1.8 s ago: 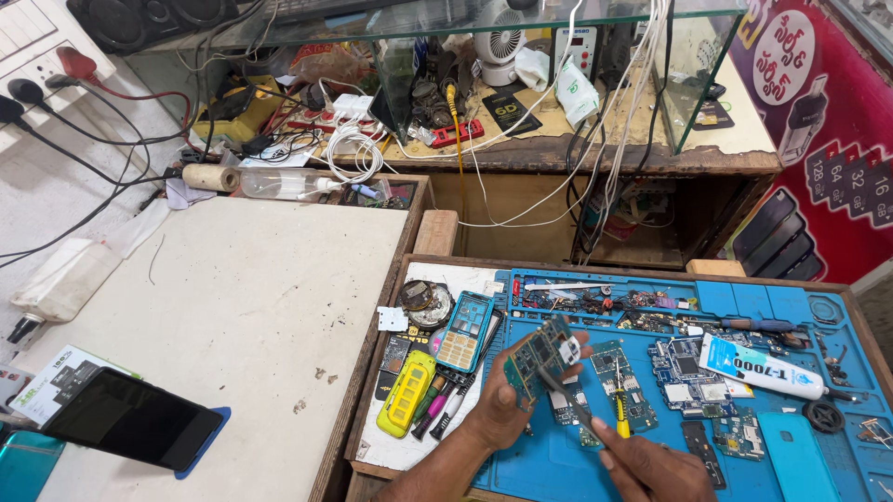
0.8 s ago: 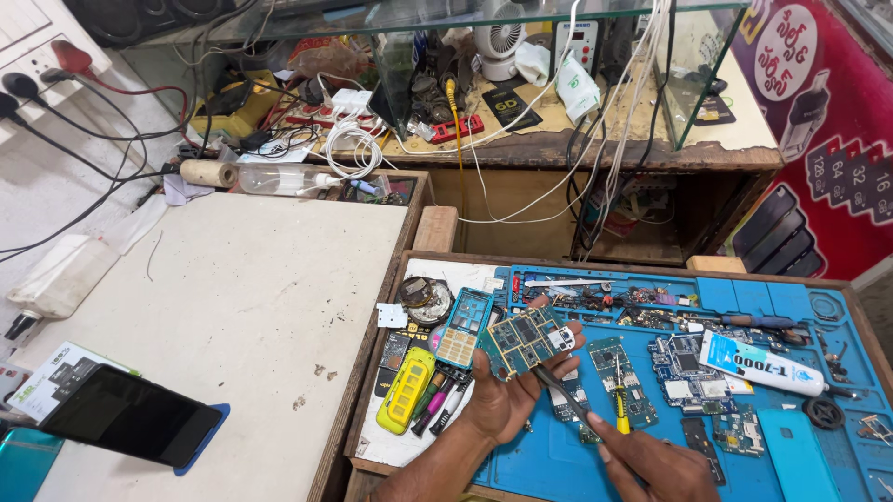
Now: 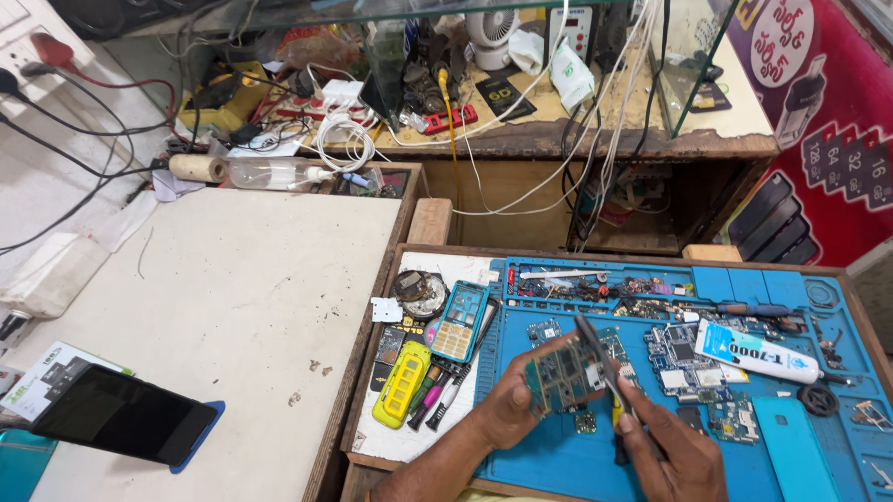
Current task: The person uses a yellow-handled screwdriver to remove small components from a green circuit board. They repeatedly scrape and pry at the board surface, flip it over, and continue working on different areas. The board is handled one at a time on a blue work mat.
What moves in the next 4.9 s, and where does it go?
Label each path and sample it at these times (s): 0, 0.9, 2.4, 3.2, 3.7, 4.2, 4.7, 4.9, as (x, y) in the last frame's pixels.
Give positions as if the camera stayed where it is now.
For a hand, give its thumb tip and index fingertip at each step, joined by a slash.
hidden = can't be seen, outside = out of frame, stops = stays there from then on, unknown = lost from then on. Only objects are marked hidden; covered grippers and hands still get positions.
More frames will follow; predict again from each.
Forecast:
green circuit board with gold outlines: (564, 378) (536, 336) (527, 332) (549, 362) (540, 341) (560, 369) (539, 339) (544, 351)
grey and white toothbrush: (615, 386) (581, 395) (569, 416) (606, 383) (579, 413) (617, 384) (583, 425) (594, 400)
left hand: (514, 393)/(589, 334) (503, 367)/(532, 293) (501, 365)/(533, 301) (514, 405)/(567, 312) (521, 394)/(554, 305) (523, 421)/(581, 329) (556, 403)/(518, 286) (552, 421)/(531, 289)
right hand: (626, 422)/(627, 380) (601, 436)/(595, 393) (590, 455)/(584, 418) (614, 420)/(616, 380) (594, 448)/(591, 412) (627, 421)/(630, 383) (596, 458)/(597, 427) (609, 439)/(612, 410)

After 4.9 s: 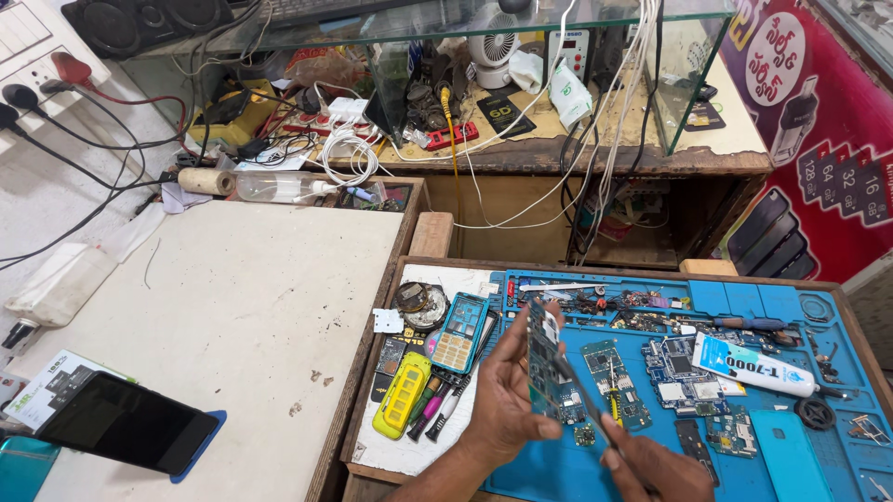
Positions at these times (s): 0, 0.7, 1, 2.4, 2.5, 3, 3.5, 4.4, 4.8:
green circuit board with gold outlines: (544, 361) (551, 377) (571, 387) (578, 401) (571, 393) (573, 386) (574, 396) (561, 371) (592, 408)
grey and white toothbrush: (596, 414) (618, 408) (612, 415) (624, 415) (611, 411) (604, 426) (614, 412) (592, 444) (632, 400)
left hand: (552, 430)/(532, 302) (506, 418)/(580, 341) (530, 425)/(590, 348) (549, 452)/(595, 349) (539, 448)/(583, 342) (540, 433)/(584, 339) (548, 436)/(581, 341) (544, 417)/(564, 326) (575, 472)/(593, 354)
right hand: (612, 454)/(614, 423) (627, 445)/(631, 409) (622, 452)/(627, 417) (630, 447)/(636, 410) (621, 459)/(626, 423) (615, 460)/(618, 425) (623, 447)/(628, 414) (602, 461)/(601, 438) (638, 434)/(646, 398)

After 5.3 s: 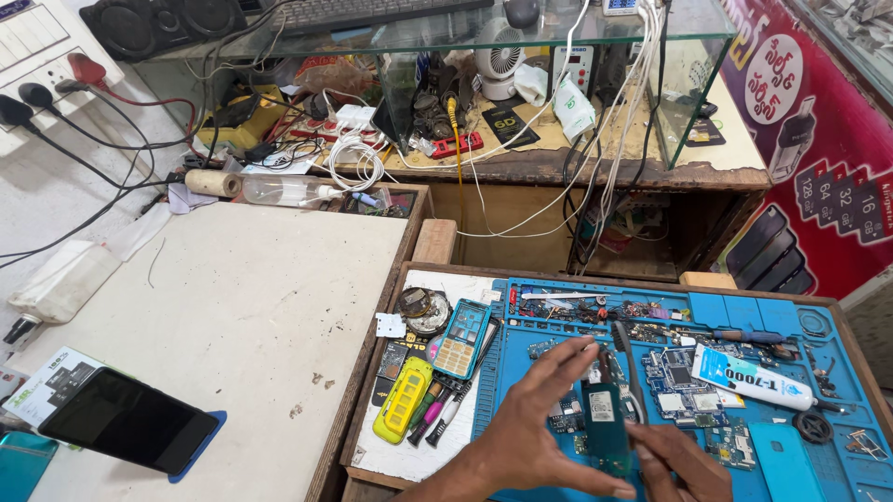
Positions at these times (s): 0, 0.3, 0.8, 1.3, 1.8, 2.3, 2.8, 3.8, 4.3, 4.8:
green circuit board with gold outlines: (606, 418) (612, 423) (616, 420) (609, 432) (601, 434) (600, 435) (599, 437) (597, 433) (600, 400) (535, 366)
grey and white toothbrush: (635, 397) (632, 390) (636, 386) (627, 395) (620, 399) (618, 400) (615, 402) (618, 400) (631, 397) (626, 402)
left hand: (611, 496)/(590, 355) (620, 496)/(604, 368) (623, 484)/(611, 377) (600, 413)/(595, 389) (597, 414)/(591, 381) (592, 406)/(590, 382) (598, 413)/(586, 387) (573, 374)/(576, 368) (605, 416)/(581, 350) (512, 330)/(562, 344)
right hand: (644, 445)/(634, 425) (660, 441)/(642, 429) (649, 437)/(645, 427) (641, 442)/(631, 432) (633, 445)/(622, 433) (630, 447)/(620, 433) (629, 448)/(618, 436) (628, 445)/(619, 437) (620, 449)/(628, 427) (627, 448)/(620, 429)

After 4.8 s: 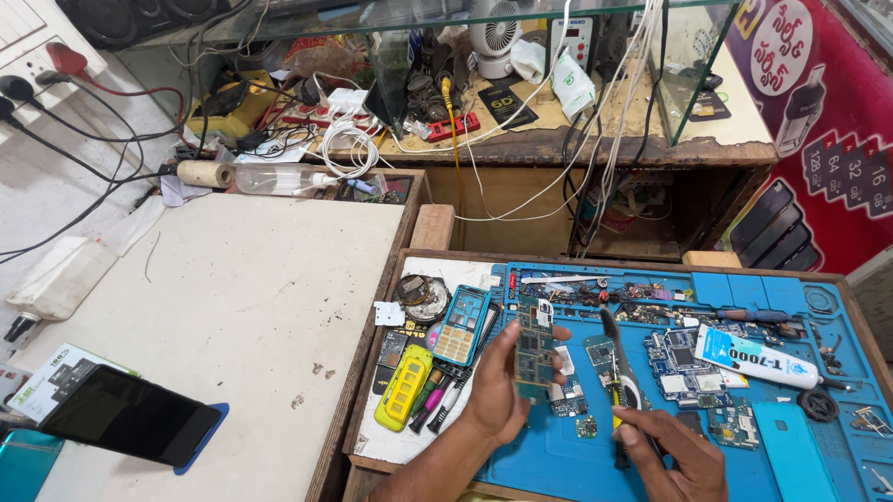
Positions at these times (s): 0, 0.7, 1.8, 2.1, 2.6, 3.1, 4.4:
green circuit board with gold outlines: (534, 353) (530, 352) (543, 356) (548, 358) (548, 360) (544, 359) (511, 324)
grey and white toothbrush: (627, 386) (620, 398) (618, 404) (618, 404) (617, 404) (600, 410) (582, 403)
left hand: (511, 318)/(562, 330) (501, 321)/(539, 298) (516, 323)/(543, 295) (521, 325)/(551, 297) (522, 325)/(551, 298) (515, 324)/(550, 298) (506, 323)/(502, 281)
right hand: (628, 432)/(621, 413) (632, 431)/(638, 394) (633, 433)/(635, 396) (634, 430)/(636, 397) (634, 432)/(635, 398) (612, 436)/(611, 405) (612, 444)/(604, 410)

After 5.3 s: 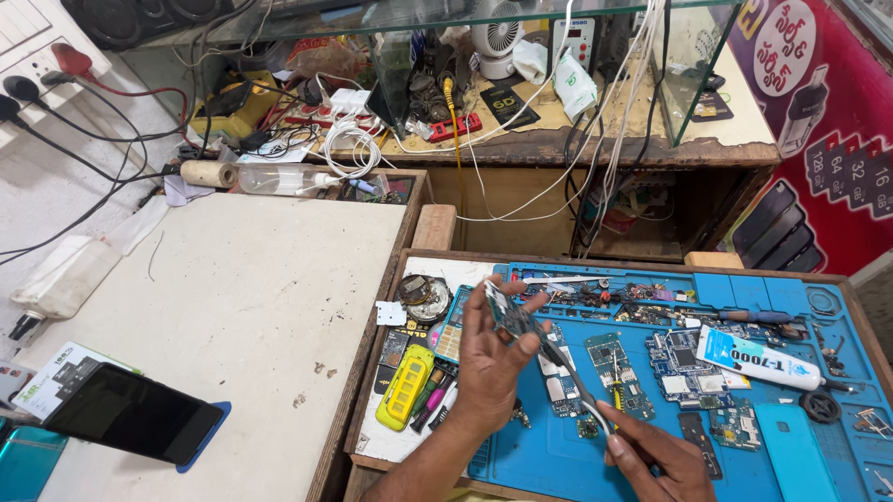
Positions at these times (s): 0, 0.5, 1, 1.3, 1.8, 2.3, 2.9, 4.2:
green circuit board with gold outlines: (516, 318) (519, 324) (543, 344) (521, 323) (536, 334) (563, 358) (577, 371) (565, 370)
left hand: (534, 340)/(496, 278) (542, 344)/(501, 285) (566, 366)/(525, 293) (544, 342)/(502, 282) (560, 354)/(522, 288) (581, 380)/(555, 307) (579, 376)/(570, 317) (547, 353)/(547, 306)

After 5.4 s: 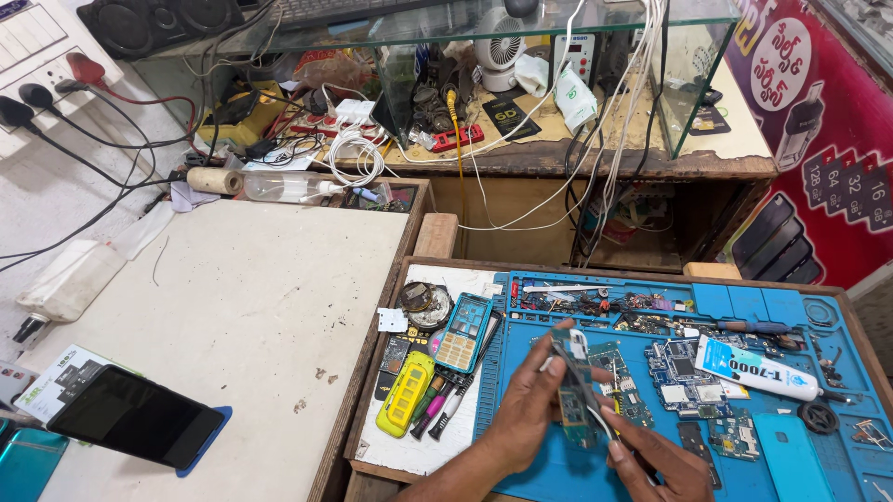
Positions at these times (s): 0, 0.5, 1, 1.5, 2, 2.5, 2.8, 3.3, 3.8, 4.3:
green circuit board with gold outlines: (575, 386) (556, 370) (570, 382) (515, 337) (538, 353) (557, 372) (590, 424) (601, 372) (599, 383) (600, 383)
grey and white toothbrush: (594, 409) (588, 416) (617, 399) (575, 424) (602, 404) (637, 375) (644, 372) (638, 371) (641, 371) (648, 364)
left hand: (554, 360)/(568, 324) (527, 333)/(562, 311) (545, 354)/(572, 324) (479, 316)/(506, 284) (502, 327)/(533, 299) (535, 336)/(571, 341) (573, 374)/(610, 409) (571, 399)/(565, 334) (586, 420)/(575, 346) (588, 420)/(572, 350)
right hand: (615, 446)/(613, 412) (607, 455)/(598, 417) (630, 435)/(626, 397) (596, 461)/(586, 423) (622, 443)/(615, 403) (651, 415)/(648, 381) (654, 413)/(641, 397) (649, 406)/(644, 416) (653, 404)/(641, 410) (661, 400)/(649, 401)

